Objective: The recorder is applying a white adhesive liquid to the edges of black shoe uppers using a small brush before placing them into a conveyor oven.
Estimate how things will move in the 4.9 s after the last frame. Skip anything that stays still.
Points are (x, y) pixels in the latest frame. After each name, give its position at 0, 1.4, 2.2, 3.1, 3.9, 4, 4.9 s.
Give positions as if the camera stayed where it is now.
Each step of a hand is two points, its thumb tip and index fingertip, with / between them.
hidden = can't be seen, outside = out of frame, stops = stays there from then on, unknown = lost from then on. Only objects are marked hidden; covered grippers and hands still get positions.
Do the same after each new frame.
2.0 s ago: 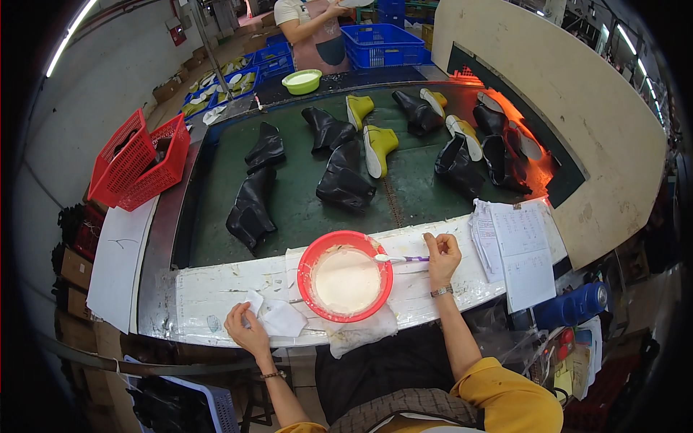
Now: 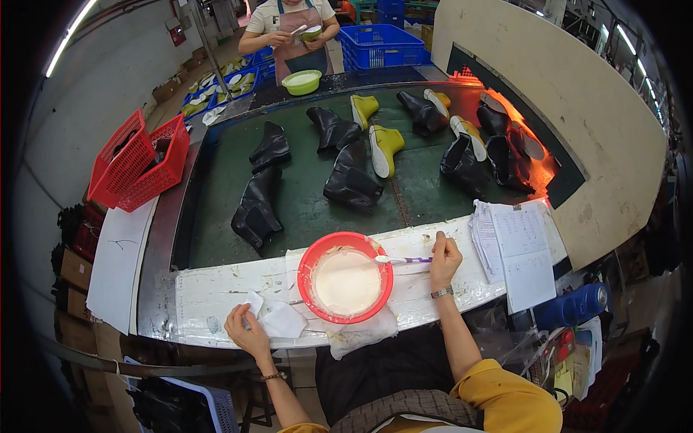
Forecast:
black leather boot upper: hidden hidden hidden hidden (163, 284) (182, 284) (202, 307)
right hand: (439, 233)/(434, 251) (435, 235)/(435, 234) (449, 234)/(443, 233) (437, 235)/(433, 234) (440, 234)/(435, 234) (441, 232)/(435, 231) (412, 260)/(414, 250)

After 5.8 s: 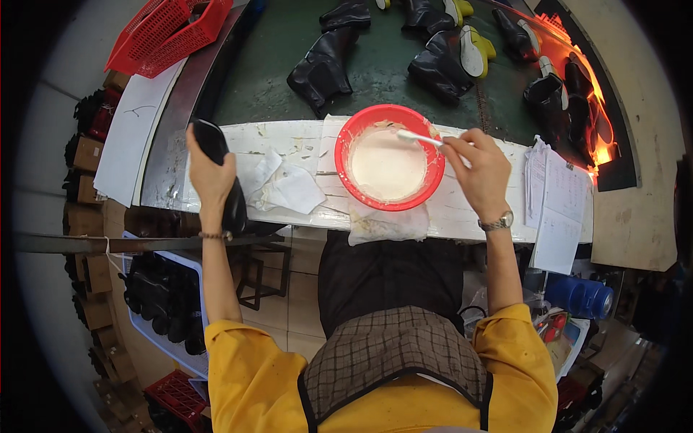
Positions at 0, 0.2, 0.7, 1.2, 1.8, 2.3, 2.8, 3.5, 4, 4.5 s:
white and purple toothbrush: (427, 141) (413, 143) (433, 154) (388, 168) (358, 147) (275, 202) (334, 185) (402, 131) (403, 141) (392, 164)
black leather boot upper: (222, 179) (232, 192) (296, 234) (317, 230) (310, 237) (270, 116) (285, 124) (338, 175) (340, 187) (319, 148)
left hand: (225, 153)/(191, 124) (220, 159)/(218, 137) (319, 201)/(317, 195) (337, 189)/(337, 187) (329, 195)/(327, 189) (245, 81)/(255, 72) (325, 193)/(256, 133) (332, 260)/(310, 164) (335, 282)/(313, 169) (330, 227)/(272, 128)
right hand: (451, 147)/(453, 139) (419, 150)/(423, 150) (457, 165)/(454, 156) (419, 170)/(411, 156) (386, 150)/(379, 138) (300, 199)/(291, 174) (341, 194)/(334, 171) (425, 146)/(424, 130) (424, 147)/(422, 132) (414, 172)/(409, 155)

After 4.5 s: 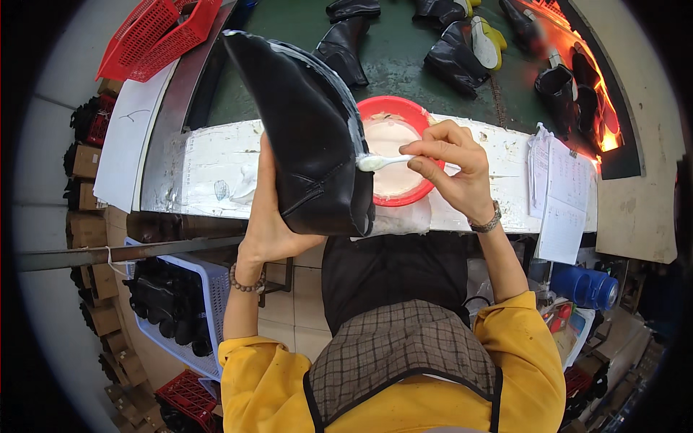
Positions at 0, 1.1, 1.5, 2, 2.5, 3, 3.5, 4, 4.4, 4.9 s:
white and purple toothbrush: (390, 160) (409, 137) (388, 145) (378, 140) (412, 141) (409, 128) (388, 158) (352, 165) (408, 153) (478, 111)
black leather boot upper: (314, 146) (261, 191) (301, 204) (323, 213) (298, 211) (324, 219) (348, 229) (365, 237) (317, 215) (248, 94)
left hand: (330, 226)/(264, 129) (227, 264)/(284, 207) (223, 262)/(303, 229) (229, 264)/(310, 239) (225, 269)/(302, 241) (243, 253)/(328, 250) (257, 261)/(350, 256) (280, 270)/(363, 263) (232, 265)/(324, 245) (207, 133)/(249, 104)
right hand: (413, 166)/(408, 149) (430, 141)/(429, 138) (419, 144)/(411, 128) (410, 138)/(402, 126) (430, 148)/(425, 139) (437, 132)/(431, 122) (420, 147)/(413, 140) (382, 151)/(373, 141) (427, 152)/(421, 139) (475, 124)/(470, 122)

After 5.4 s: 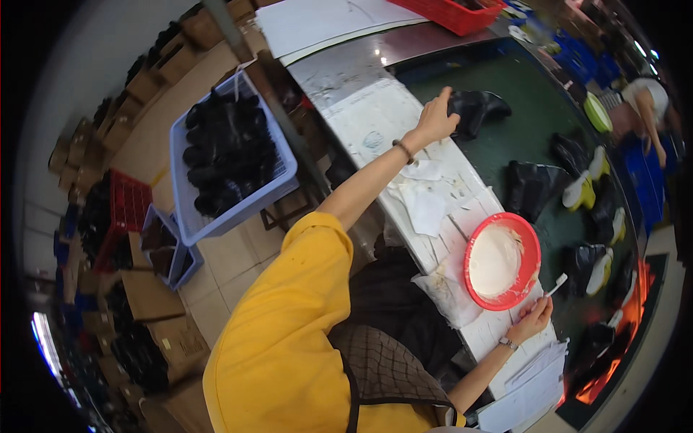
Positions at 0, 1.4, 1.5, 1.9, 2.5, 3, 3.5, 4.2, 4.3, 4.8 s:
white and purple toothbrush: (552, 290) (531, 273) (514, 262) (507, 274) (516, 296) (509, 269) (506, 258) (491, 254) (475, 262) (523, 256)
black leather boot upper: hidden (414, 179) (414, 186) (406, 177) (414, 187) (429, 263) (424, 274) (511, 184) (503, 185) (475, 192)
left hand: (452, 113)/(445, 90) (431, 181)/(426, 140) (439, 191)/(437, 137) (428, 155)/(429, 124) (434, 168)/(441, 156) (465, 258)/(463, 250) (460, 274)/(461, 263) (466, 249)/(484, 149) (460, 260)/(478, 156) (443, 231)/(464, 173)
right hand: (545, 297)/(544, 292) (535, 289)/(536, 284) (523, 278)/(525, 276) (512, 291)/(512, 292) (520, 311)/(524, 305) (513, 285)/(523, 277) (519, 271)/(526, 263) (485, 258)/(499, 241) (475, 265)/(489, 245) (518, 271)/(525, 263)

